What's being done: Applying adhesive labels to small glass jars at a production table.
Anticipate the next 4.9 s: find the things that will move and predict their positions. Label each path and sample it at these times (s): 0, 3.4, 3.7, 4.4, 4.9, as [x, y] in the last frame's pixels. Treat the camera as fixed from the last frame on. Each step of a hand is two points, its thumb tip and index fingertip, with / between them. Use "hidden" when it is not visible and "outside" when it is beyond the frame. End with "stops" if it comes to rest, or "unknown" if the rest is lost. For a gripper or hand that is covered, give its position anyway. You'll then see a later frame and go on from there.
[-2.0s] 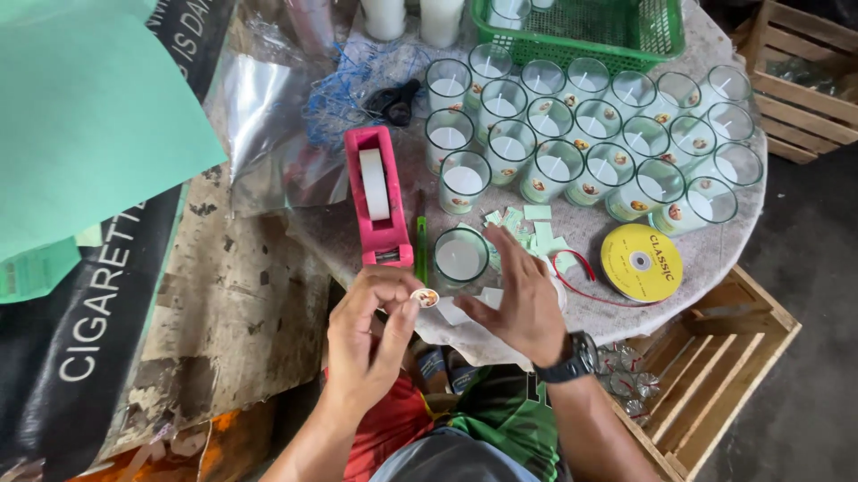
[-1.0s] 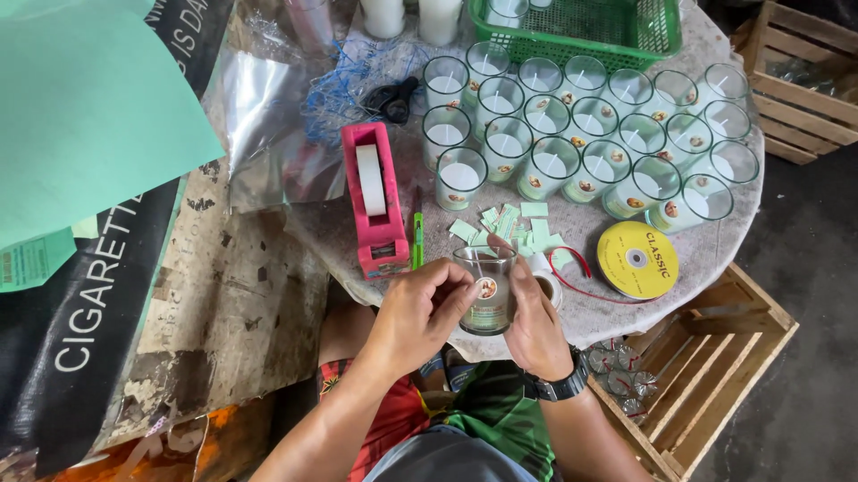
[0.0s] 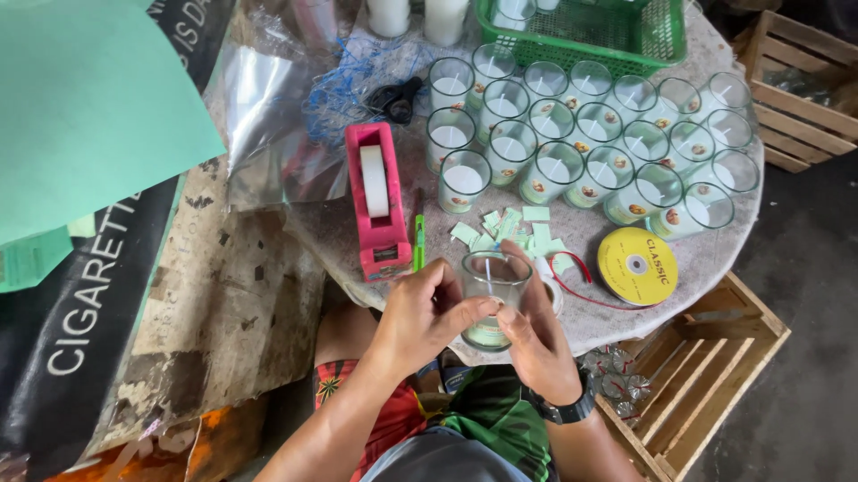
glass candle jar: [492, 300] [455, 33] stops
glass candle jar: hidden [590, 19] [504, 194] [471, 252] [469, 262]
left hand: [492, 306]/[448, 305] [435, 299]/[417, 309] [440, 301]/[425, 308] [442, 310]/[428, 315] [462, 321]/[455, 320]
right hand: [509, 310]/[505, 248] [618, 55]/[637, 36] [527, 221]/[537, 197] [483, 279]/[501, 258] [555, 221]/[562, 220]

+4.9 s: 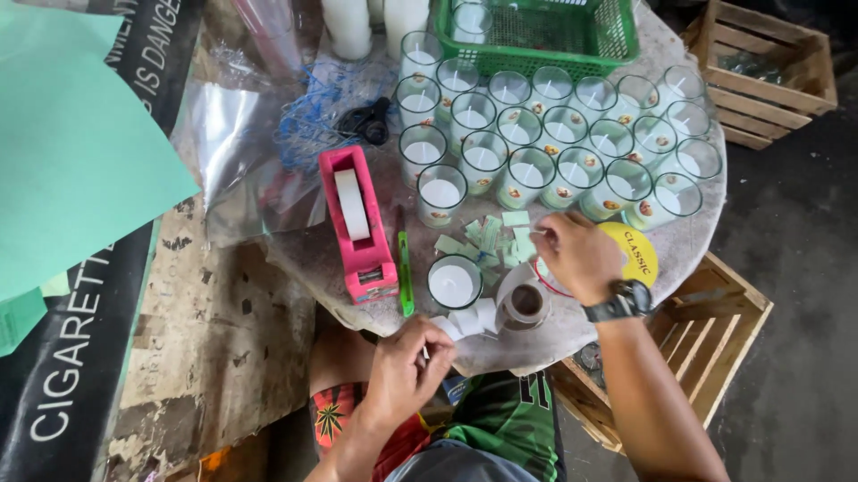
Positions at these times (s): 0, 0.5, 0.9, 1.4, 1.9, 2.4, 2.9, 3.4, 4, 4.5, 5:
glass candle jar: [454, 284] [454, 284] [454, 284] [454, 284] [454, 284] [481, 323] [472, 323] [468, 328] [454, 329] [418, 310] [421, 308]
small green paper label: hidden hidden [558, 242] [500, 322] [421, 328] [449, 353] [460, 345] [468, 346] [457, 353] [417, 329] [422, 327]
left hand: [451, 347]/[445, 347] [452, 374]/[443, 379] [457, 368]/[450, 375] [484, 331]/[467, 338] [408, 335]/[395, 340] [426, 353]/[427, 349] [443, 349]/[436, 305] [451, 356]/[442, 290] [321, 282]/[303, 267] [355, 284]/[353, 291] [344, 319]/[337, 324]
right hand: [534, 234]/[540, 231] [521, 227]/[528, 228] [576, 256]/[568, 260] [538, 355]/[484, 327] [449, 337]/[482, 263] [457, 349]/[501, 286] [515, 308]/[478, 271] [472, 360]/[481, 274] [458, 364]/[470, 273] [423, 340]/[429, 269] [430, 334]/[430, 268]

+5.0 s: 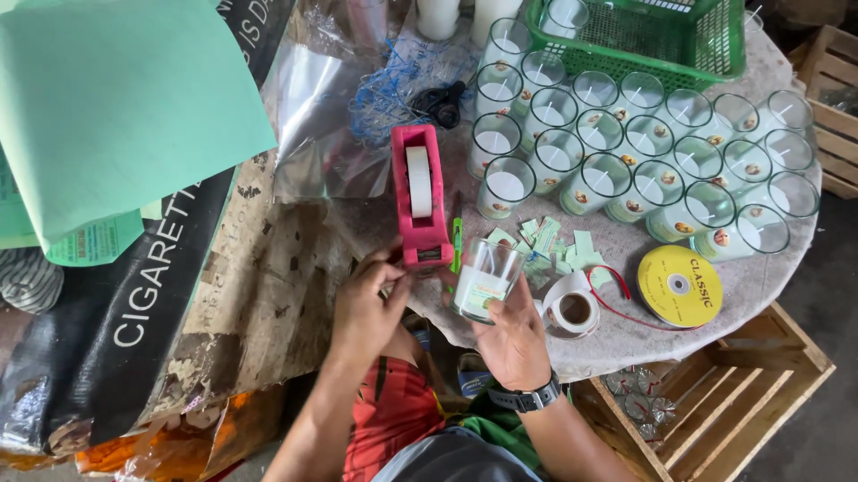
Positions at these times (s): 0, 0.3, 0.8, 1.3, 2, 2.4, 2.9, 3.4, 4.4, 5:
glass candle jar: [487, 281] [496, 300] [515, 314] [538, 316] [510, 300] [480, 285] [482, 283] [489, 296] [523, 345] [514, 337]
small green paper label: [484, 300] [492, 321] [515, 340] [546, 341] [506, 318] [476, 303] [479, 299] [492, 319] hidden [529, 361]
left hand: [406, 280]/[399, 283] [424, 321]/[426, 330] [502, 339]/[470, 332] [475, 327]/[460, 301] [467, 334]/[450, 274] [426, 233]/[422, 238] [429, 272]/[423, 274] [410, 284]/[407, 285] [525, 342]/[529, 332] [525, 349]/[512, 282]
right hand: [494, 308]/[500, 245] [500, 328]/[515, 255] [519, 346]/[527, 264] [563, 344]/[525, 263] [515, 330]/[528, 260] [484, 311]/[496, 249] [493, 305]/[499, 246] [504, 318]/[505, 264] [563, 328]/[520, 290] [536, 367]/[519, 294]

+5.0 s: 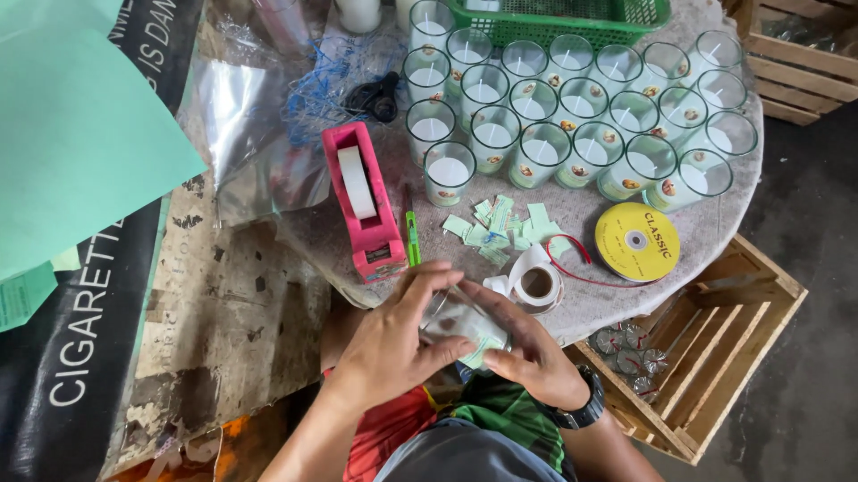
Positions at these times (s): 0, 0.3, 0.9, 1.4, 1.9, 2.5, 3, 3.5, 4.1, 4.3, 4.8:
glass candle jar: [464, 329] [469, 351] [464, 261] [457, 250] [457, 250] [457, 250] [457, 250] [457, 250] [457, 250] [454, 248] [470, 307]
small green paper label: [480, 351] [488, 368] hidden hidden hidden hidden hidden hidden hidden hidden [473, 332]
oval picture sticker: hidden hidden hidden hidden hidden hidden [492, 344] [505, 334] [416, 296] [420, 308] [454, 296]
left hand: [471, 341]/[455, 274] [469, 379]/[467, 302] [459, 269]/[491, 252] [540, 319]/[535, 298] [536, 308]/[531, 282] [533, 304]/[522, 299] [489, 349]/[478, 304] [477, 335]/[472, 303] [398, 299]/[403, 303] [406, 308]/[404, 317] [438, 296]/[439, 305]
right hand: [484, 356]/[466, 284] [499, 323]/[468, 310] [560, 307]/[563, 279] [557, 305]/[550, 292] [544, 314]/[539, 298] [538, 317]/[547, 307] [524, 310]/[538, 275] [522, 328]/[517, 341] [459, 293]/[487, 223] [447, 281]/[462, 217] [464, 309]/[455, 273]

